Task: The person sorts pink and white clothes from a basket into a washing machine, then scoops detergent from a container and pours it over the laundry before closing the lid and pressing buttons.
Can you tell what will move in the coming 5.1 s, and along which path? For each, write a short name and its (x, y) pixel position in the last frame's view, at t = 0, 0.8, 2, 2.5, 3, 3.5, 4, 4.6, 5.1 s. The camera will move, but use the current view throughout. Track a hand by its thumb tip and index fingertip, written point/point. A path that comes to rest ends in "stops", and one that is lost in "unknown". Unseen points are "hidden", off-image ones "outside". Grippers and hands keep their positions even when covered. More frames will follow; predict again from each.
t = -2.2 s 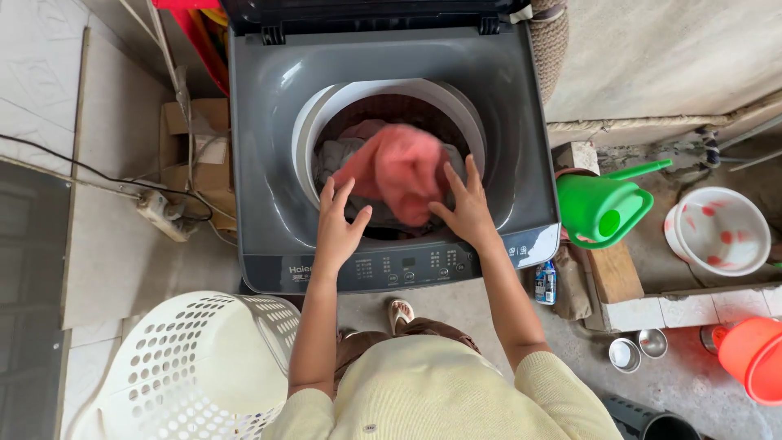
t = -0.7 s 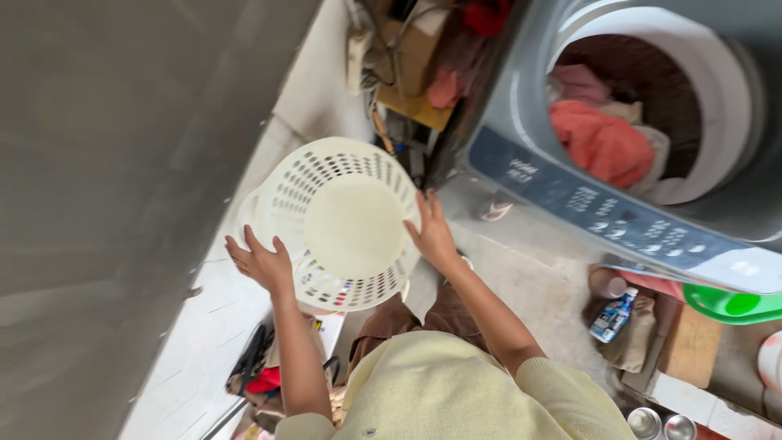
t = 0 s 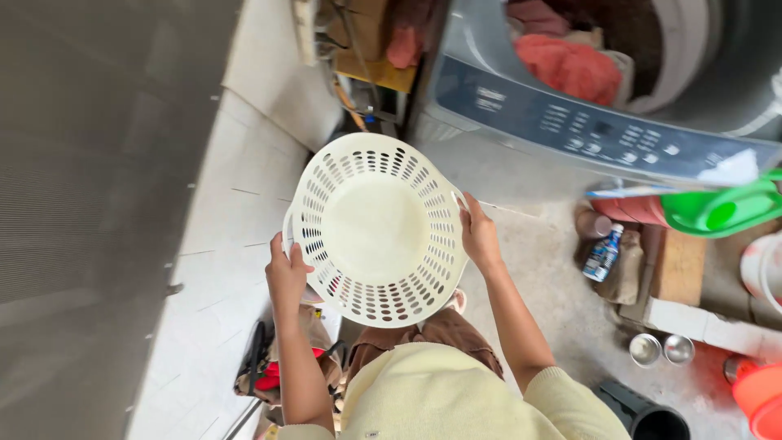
cream perforated laundry basket: (379, 230) (507, 269) (497, 263) stops
translucent round tub lid: hidden (333, 200) (333, 200) (333, 200) (329, 194) (296, 184) (293, 189) (300, 198) (301, 196)
pale green scoop cup: hidden (319, 198) (319, 198) (319, 198) (319, 198) (319, 198) (335, 204) (356, 198) hidden
left hand: (296, 247)/(286, 233) (457, 256)/(449, 240) (368, 240)/(354, 222) (352, 251)/(341, 225) (352, 243)/(334, 221) (302, 215)/(303, 200) (336, 234)/(335, 217) (356, 248)/(327, 223) (357, 247)/(325, 224)
right hand: (463, 211)/(465, 194) (555, 291)/(567, 279) (415, 242)/(420, 222) (361, 221)/(379, 206) (374, 209)/(372, 207) (332, 226)/(320, 208) (351, 228)/(345, 205) (368, 224)/(381, 198) (350, 197)/(343, 183)

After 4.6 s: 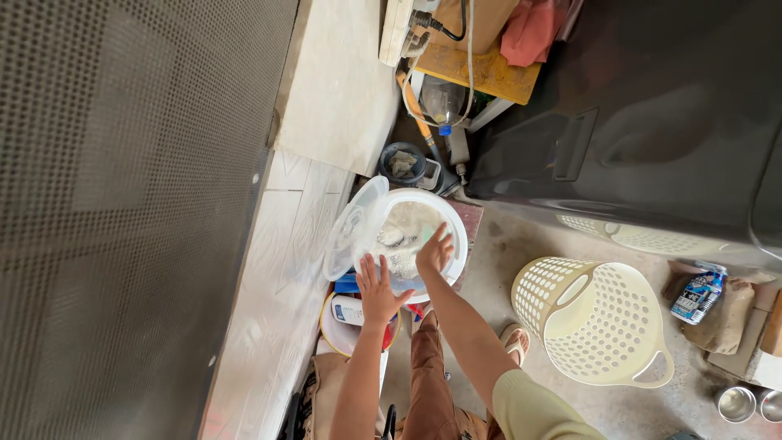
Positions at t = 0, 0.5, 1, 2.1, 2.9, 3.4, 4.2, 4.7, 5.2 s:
translucent round tub lid: (356, 229) (357, 225) (353, 224) (354, 223) (348, 231) (397, 252) (413, 240) stops
pale green scoop cup: (429, 233) hidden hidden (403, 234) (413, 251) (457, 286) hidden outside outside
left hand: (415, 290)/(380, 253) (417, 289)/(377, 253) (417, 289)/(372, 254) (409, 291)/(368, 254) (365, 271)/(341, 258) (388, 295)/(378, 277) (573, 295)/(575, 251) outside outside
right hand: (427, 251)/(448, 220) (409, 215)/(401, 195) (381, 249)/(368, 234) (395, 248)/(412, 218) (399, 257)/(421, 225) (432, 277)/(457, 240) (664, 327)/(766, 231) outside outside

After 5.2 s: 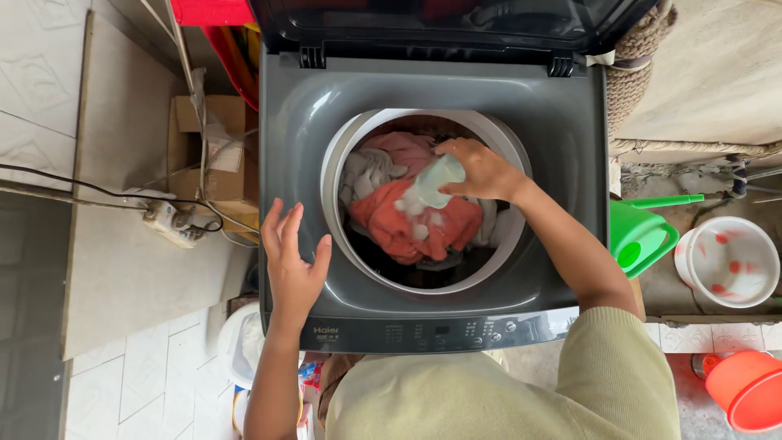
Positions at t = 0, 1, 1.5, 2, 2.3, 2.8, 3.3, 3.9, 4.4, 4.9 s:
pale green scoop cup: (437, 181) (402, 177) (241, 355) (252, 376) (282, 333) (308, 325) (304, 327) (309, 318) stops
left hand: (326, 238)/(299, 206) (348, 243)/(316, 209) (223, 394)/(172, 358) (258, 398)/(200, 382) (279, 369)/(244, 360) (334, 348)/(309, 327) (331, 349)/(328, 336) (328, 347)/(326, 335) (331, 341)/(310, 327) (323, 342)/(307, 326)
right hand: (444, 193)/(438, 153) (416, 185)/(417, 157) (252, 342)/(243, 323) (255, 379)/(254, 357) (287, 331)/(286, 319) (313, 326)/(313, 308) (310, 327)/(307, 312) (314, 319)/(312, 305) stops

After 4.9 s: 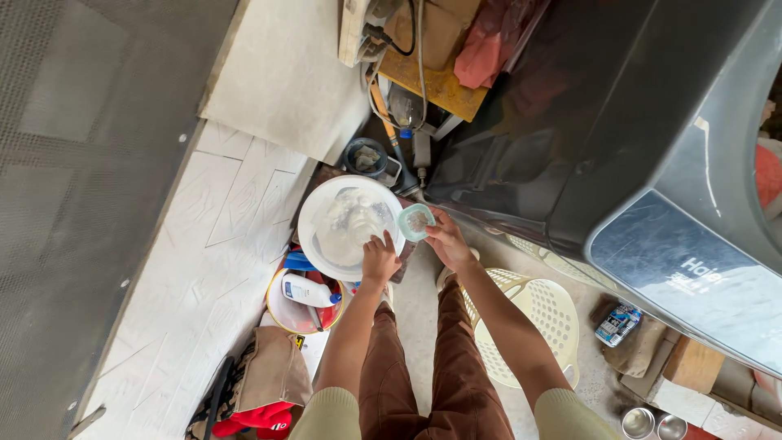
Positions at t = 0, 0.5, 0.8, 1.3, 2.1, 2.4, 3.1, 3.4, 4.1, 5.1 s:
translucent round tub lid: (351, 227) (352, 225) (353, 223) (343, 219) (312, 201) (312, 200) (317, 202) (326, 208) (335, 217) (332, 218)
pale green scoop cup: (417, 222) (419, 223) (420, 222) (411, 215) (358, 221) (344, 248) (351, 228) (374, 233) (377, 226) (385, 222)
left hand: (393, 252)/(385, 226) (396, 245)/(403, 225) (398, 242)/(402, 223) (362, 250)/(354, 224) (310, 221)/(308, 206) (311, 220)/(308, 204) (311, 222)/(309, 205) (320, 228)/(317, 210) (337, 237)/(331, 218) (336, 238)/(330, 219)
right hand: (428, 226)/(425, 208) (430, 226)/(427, 208) (433, 226)/(431, 208) (423, 221)/(420, 205) (355, 249)/(350, 218) (348, 266)/(340, 237) (353, 231)/(358, 213) (386, 236)/(382, 219) (371, 245)/(379, 219) (378, 241)/(397, 219)

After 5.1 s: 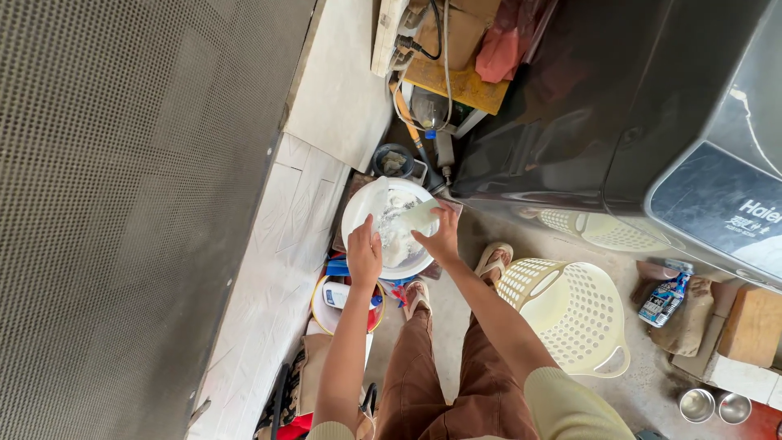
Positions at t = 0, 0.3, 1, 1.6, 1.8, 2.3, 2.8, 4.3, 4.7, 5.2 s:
translucent round tub lid: (371, 216) (372, 217) (374, 228) (352, 209) (352, 209) (352, 209) (352, 209) (368, 228) (368, 215) (369, 227)
pale green scoop cup: (419, 216) (422, 222) (456, 242) outside outside outside outside (440, 246) (419, 233) (388, 233)
left hand: (377, 234)/(369, 217) (379, 237)/(371, 218) (416, 248)/(392, 222) (732, 168)/(761, 84) outside outside outside (414, 251)/(401, 224) (389, 240)/(372, 216) (391, 250)/(373, 227)
right hand: (414, 235)/(430, 213) (420, 226)/(437, 211) (480, 248)/(466, 231) outside outside outside outside (449, 252)/(452, 248) (429, 242)/(432, 234) (437, 244)/(423, 239)

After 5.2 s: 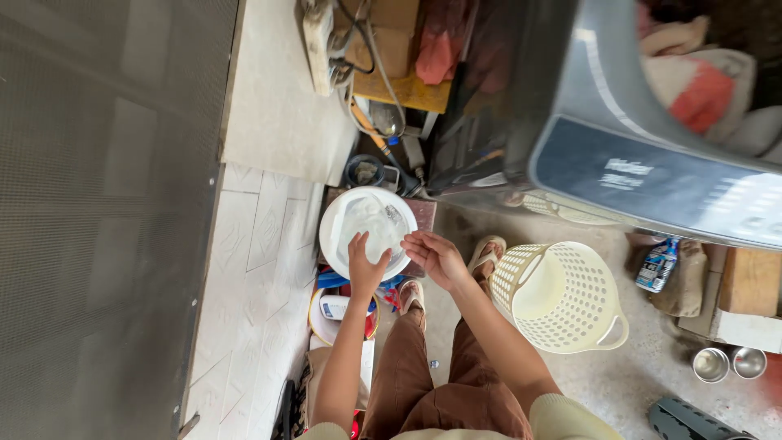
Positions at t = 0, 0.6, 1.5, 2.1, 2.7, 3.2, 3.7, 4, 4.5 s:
dark washing machine lid: outside outside outside outside outside outside outside outside (655, 9)
left hand: (387, 250)/(366, 232) (613, 161)/(618, 105) outside/(638, 35) outside/(732, 35) outside unknown
right hand: (428, 237)/(415, 235) (696, 174)/(702, 158) outside/(758, 37) (693, 85)/(708, 26) outside outside outside outside outside

